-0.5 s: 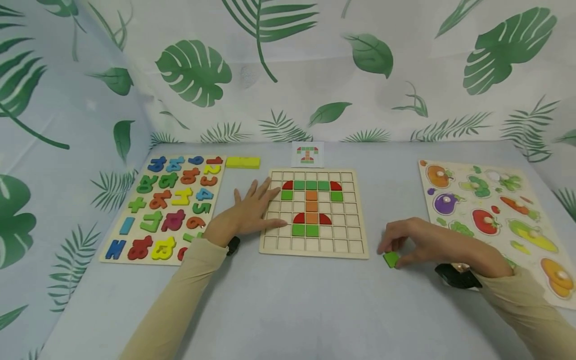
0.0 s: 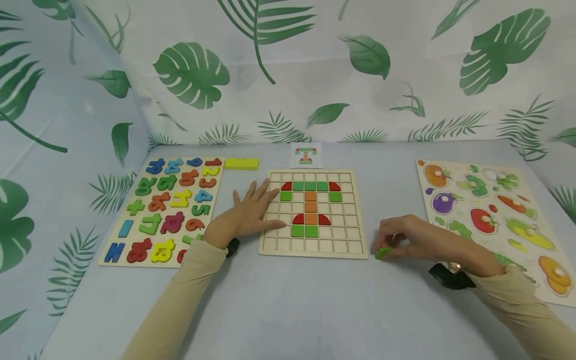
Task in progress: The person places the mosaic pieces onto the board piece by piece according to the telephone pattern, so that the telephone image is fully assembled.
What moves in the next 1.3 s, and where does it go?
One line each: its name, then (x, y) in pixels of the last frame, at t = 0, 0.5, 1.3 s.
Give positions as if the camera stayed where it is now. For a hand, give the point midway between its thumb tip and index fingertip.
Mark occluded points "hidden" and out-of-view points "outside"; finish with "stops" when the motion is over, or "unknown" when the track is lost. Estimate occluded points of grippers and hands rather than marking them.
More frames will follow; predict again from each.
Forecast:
green square mosaic tile: (383, 253) (344, 232) (325, 231)
right hand: (387, 257) (353, 229) (334, 230)

